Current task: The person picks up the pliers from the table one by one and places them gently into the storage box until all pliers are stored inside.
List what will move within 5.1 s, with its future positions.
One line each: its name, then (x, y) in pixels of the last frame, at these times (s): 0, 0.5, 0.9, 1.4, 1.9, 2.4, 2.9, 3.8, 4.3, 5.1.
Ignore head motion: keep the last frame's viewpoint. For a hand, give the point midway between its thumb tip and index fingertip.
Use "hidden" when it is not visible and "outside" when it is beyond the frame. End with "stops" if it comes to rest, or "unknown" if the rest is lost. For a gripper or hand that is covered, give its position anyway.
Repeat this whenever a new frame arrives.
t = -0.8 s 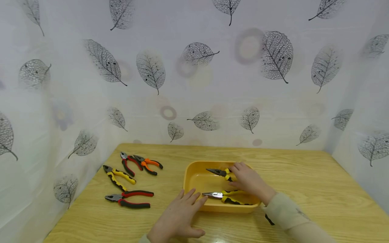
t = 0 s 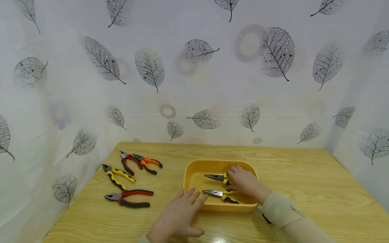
right hand: (228, 184) (227, 184) (226, 184) (225, 182) (226, 179) (233, 177) (234, 188) (238, 197) (238, 204) (242, 208)

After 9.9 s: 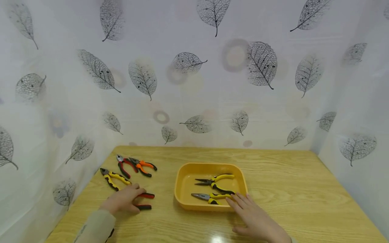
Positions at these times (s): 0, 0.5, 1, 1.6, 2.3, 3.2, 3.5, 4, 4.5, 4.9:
large red and black combination pliers: (129, 200) (139, 190) (159, 181) (185, 180) (196, 187) (208, 194) stops
left hand: (143, 203) (153, 191) (174, 183) (200, 182) (211, 189) (219, 197) (222, 198) (223, 199) (224, 197) (224, 194)

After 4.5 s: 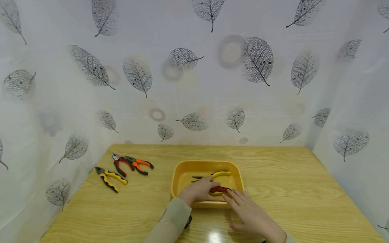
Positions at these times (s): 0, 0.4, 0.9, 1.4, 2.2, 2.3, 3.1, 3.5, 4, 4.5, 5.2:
orange and black needle-nose pliers: (138, 163) (138, 163) (138, 163) (138, 163) (138, 163) (138, 163) (138, 163) (138, 164) (139, 163) (142, 165) (152, 173)
left hand: (221, 194) (220, 191) (212, 181) (198, 178) (163, 172) (162, 173) (152, 169) (149, 169) (149, 169) (154, 171) (165, 180)

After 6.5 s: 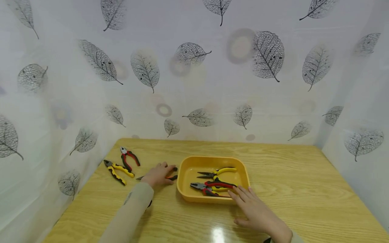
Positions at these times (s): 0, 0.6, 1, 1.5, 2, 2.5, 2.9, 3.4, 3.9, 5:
orange and black needle-nose pliers: (159, 175) (159, 176) (156, 172) (163, 168) (179, 166) (194, 165) (204, 167) (208, 168) (209, 170) (210, 171)
left hand: (175, 175) (174, 175) (171, 171) (178, 168) (195, 167) (209, 167) (219, 169) (223, 170) stops

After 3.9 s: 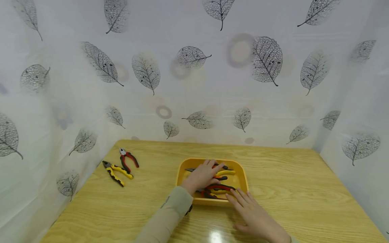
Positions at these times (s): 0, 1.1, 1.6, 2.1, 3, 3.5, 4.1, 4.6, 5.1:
left hand: (223, 174) (224, 174) (225, 176) (224, 177) (226, 176) (227, 174) (218, 176) (203, 172) (189, 168)

